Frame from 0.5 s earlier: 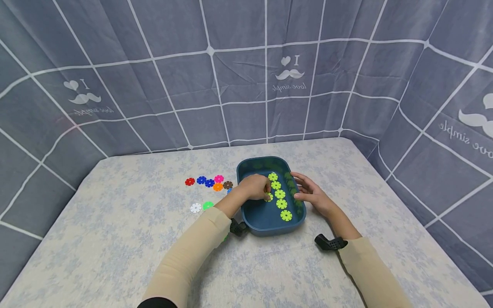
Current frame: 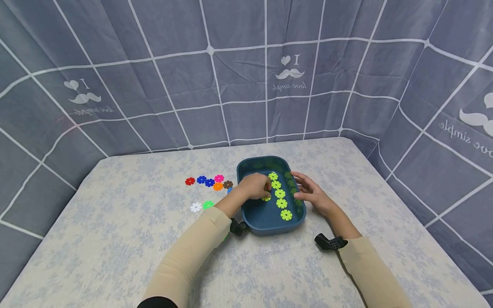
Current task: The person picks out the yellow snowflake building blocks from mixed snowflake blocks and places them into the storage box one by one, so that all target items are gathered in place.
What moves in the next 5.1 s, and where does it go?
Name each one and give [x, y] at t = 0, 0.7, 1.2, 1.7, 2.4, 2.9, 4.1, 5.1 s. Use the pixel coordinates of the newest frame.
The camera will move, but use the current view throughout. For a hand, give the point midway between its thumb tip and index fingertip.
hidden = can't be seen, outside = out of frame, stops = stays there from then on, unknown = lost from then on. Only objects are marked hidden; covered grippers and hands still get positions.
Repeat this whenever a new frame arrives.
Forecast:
left hand: [268, 194] [263, 180] [246, 179] [230, 186] [217, 199] [209, 208] [207, 218] [206, 215]

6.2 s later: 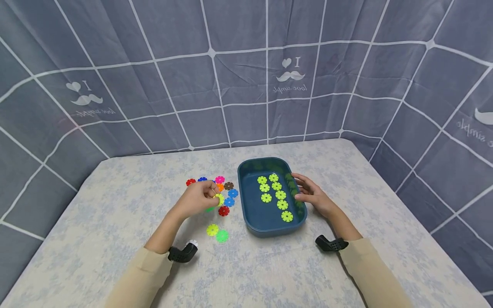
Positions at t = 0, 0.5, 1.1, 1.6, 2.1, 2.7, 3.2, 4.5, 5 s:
yellow snowflake block: [219, 200] [232, 196] [246, 197] [258, 198] [263, 200] [269, 203] [271, 205] stops
left hand: [214, 198] [228, 195] [243, 195] [255, 197] [260, 198] [268, 202] [271, 203] stops

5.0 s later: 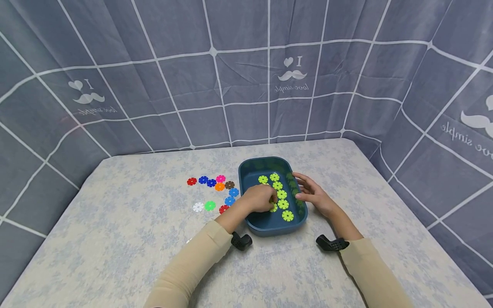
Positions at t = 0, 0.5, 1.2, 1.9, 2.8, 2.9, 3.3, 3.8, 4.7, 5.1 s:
left hand: [273, 206] [273, 197] [258, 188] [239, 192] [220, 212] [219, 212] [214, 216] [213, 226] [210, 228] [208, 227]

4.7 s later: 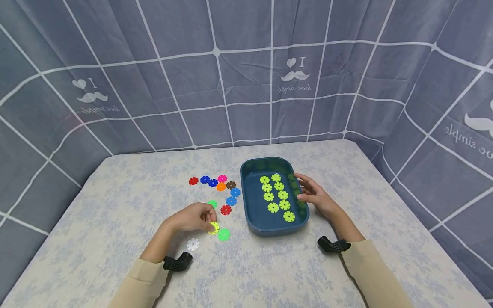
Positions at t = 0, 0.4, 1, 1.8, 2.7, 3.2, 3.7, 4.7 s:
yellow snowflake block: [214, 228] [213, 227] [212, 222] [222, 205] [245, 198] [258, 202] [264, 206] [275, 213]
left hand: [211, 227] [210, 226] [209, 221] [220, 204] [241, 197] [255, 200] [263, 204] [274, 213]

